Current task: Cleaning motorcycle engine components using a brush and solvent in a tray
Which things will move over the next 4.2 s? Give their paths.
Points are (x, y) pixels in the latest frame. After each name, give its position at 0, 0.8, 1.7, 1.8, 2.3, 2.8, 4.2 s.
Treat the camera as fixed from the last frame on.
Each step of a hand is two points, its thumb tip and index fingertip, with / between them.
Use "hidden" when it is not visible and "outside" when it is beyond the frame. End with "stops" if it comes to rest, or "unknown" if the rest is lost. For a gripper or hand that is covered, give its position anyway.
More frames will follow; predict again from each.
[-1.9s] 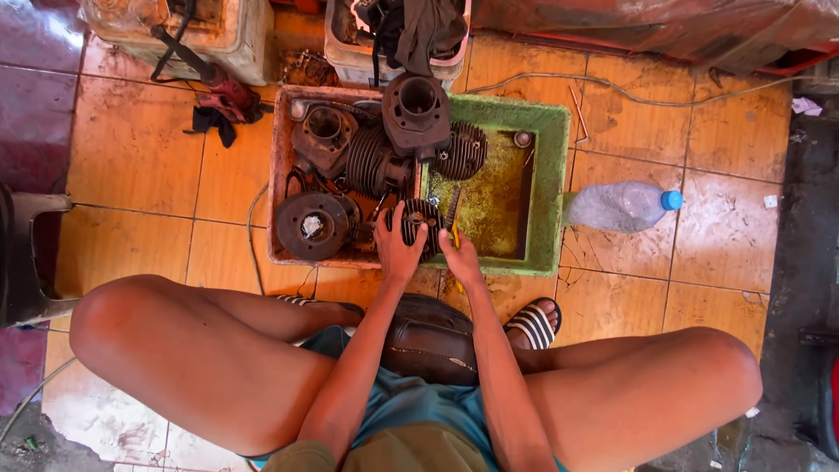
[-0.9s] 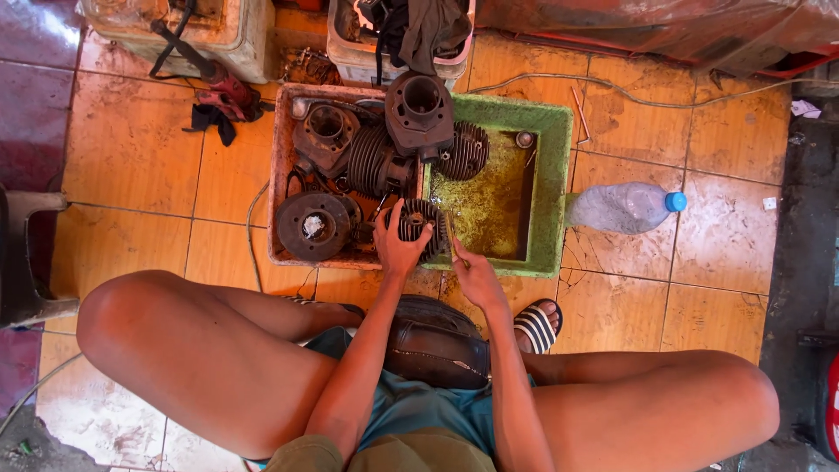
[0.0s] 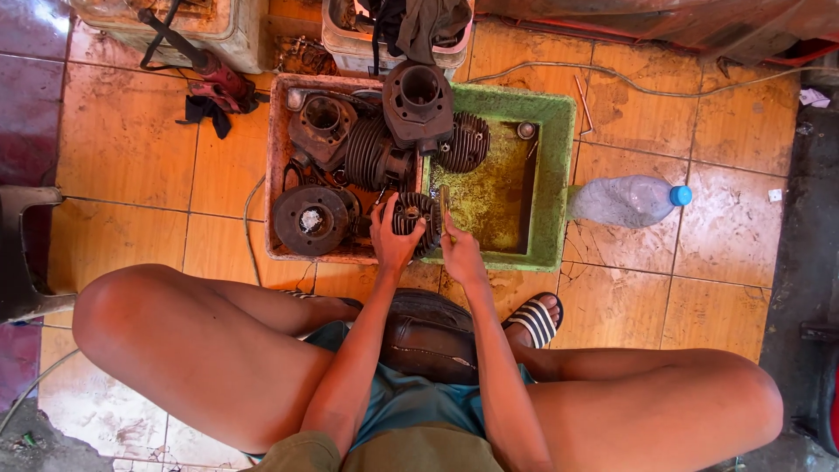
yellow-handled wire brush: (444, 214) (441, 214) (442, 216) (442, 219) (443, 234) (443, 227) (449, 227)
left hand: (422, 219)/(395, 193) (422, 218)/(394, 192) (408, 213)/(401, 193) (411, 211)/(402, 192) (405, 213)/(400, 192) (407, 213)/(403, 192) (425, 213)/(404, 191)
right hand: (443, 241)/(444, 220) (442, 242)/(444, 216) (441, 252)/(444, 231) (443, 248)/(443, 233) (446, 266)/(445, 246) (443, 256)/(443, 232) (449, 258)/(447, 234)

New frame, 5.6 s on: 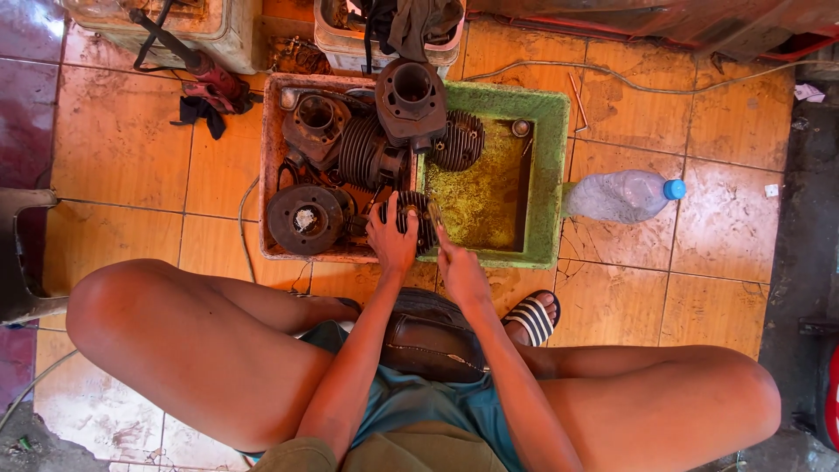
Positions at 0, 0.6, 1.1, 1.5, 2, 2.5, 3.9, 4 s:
right hand: (441, 257)/(439, 232) (450, 248)/(451, 230) (441, 237)/(441, 216) (444, 239)/(446, 218) (448, 241)/(448, 220) (439, 246)/(437, 224) (438, 258)/(431, 238) (435, 254)/(428, 231)

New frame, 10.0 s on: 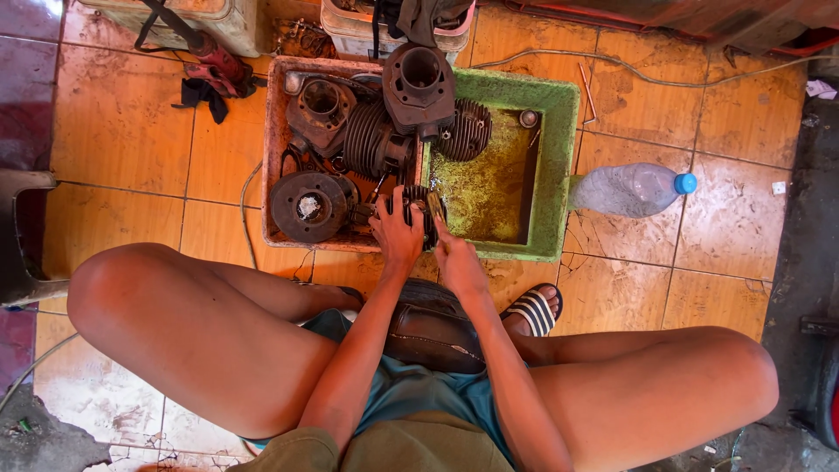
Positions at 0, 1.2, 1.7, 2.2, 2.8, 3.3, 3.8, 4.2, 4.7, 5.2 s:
yellow-handled wire brush: (438, 219) (437, 215) (437, 219) (455, 222) (453, 208) (444, 224) (442, 220) (439, 219) stops
left hand: (410, 206)/(398, 185) (409, 207)/(396, 187) (411, 207)/(396, 188) (408, 207)/(389, 191) (402, 201)/(380, 193) stops
right hand: (438, 254)/(435, 228) (438, 247)/(436, 219) (439, 249)/(438, 219) (435, 228)/(467, 226) (431, 218)/(443, 234) (447, 245)/(443, 220) (450, 247)/(441, 225) (447, 247)/(439, 231) (443, 243)/(434, 219) (442, 241)/(433, 216)

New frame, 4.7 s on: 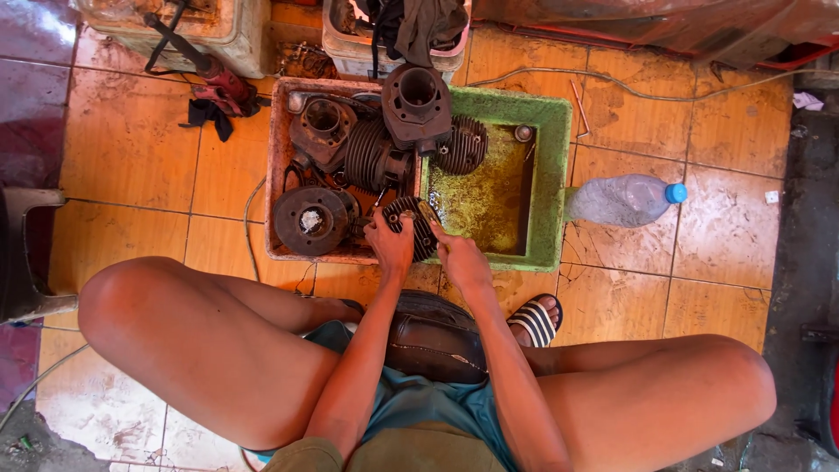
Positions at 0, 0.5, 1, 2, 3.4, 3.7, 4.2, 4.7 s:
yellow-handled wire brush: (434, 226) (433, 224) (438, 231) (437, 228) (451, 235) (441, 236) (433, 232) (434, 237)

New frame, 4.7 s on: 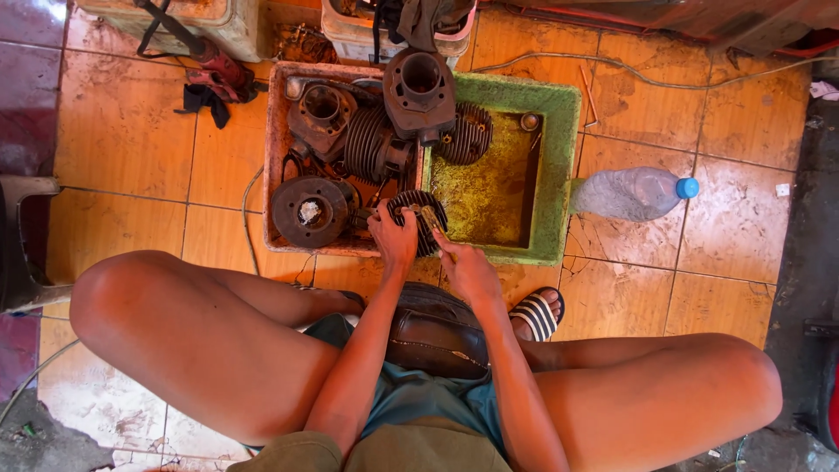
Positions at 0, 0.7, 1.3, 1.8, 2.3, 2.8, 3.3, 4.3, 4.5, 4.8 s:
right hand: (444, 253)/(436, 237) (440, 244)/(443, 218) (444, 232)/(447, 266) (446, 232)/(453, 268) (449, 242)/(456, 275) (445, 234)/(451, 269) (444, 233)/(446, 266) (452, 242)/(462, 275) (444, 232)/(446, 266) (451, 238)/(457, 272)

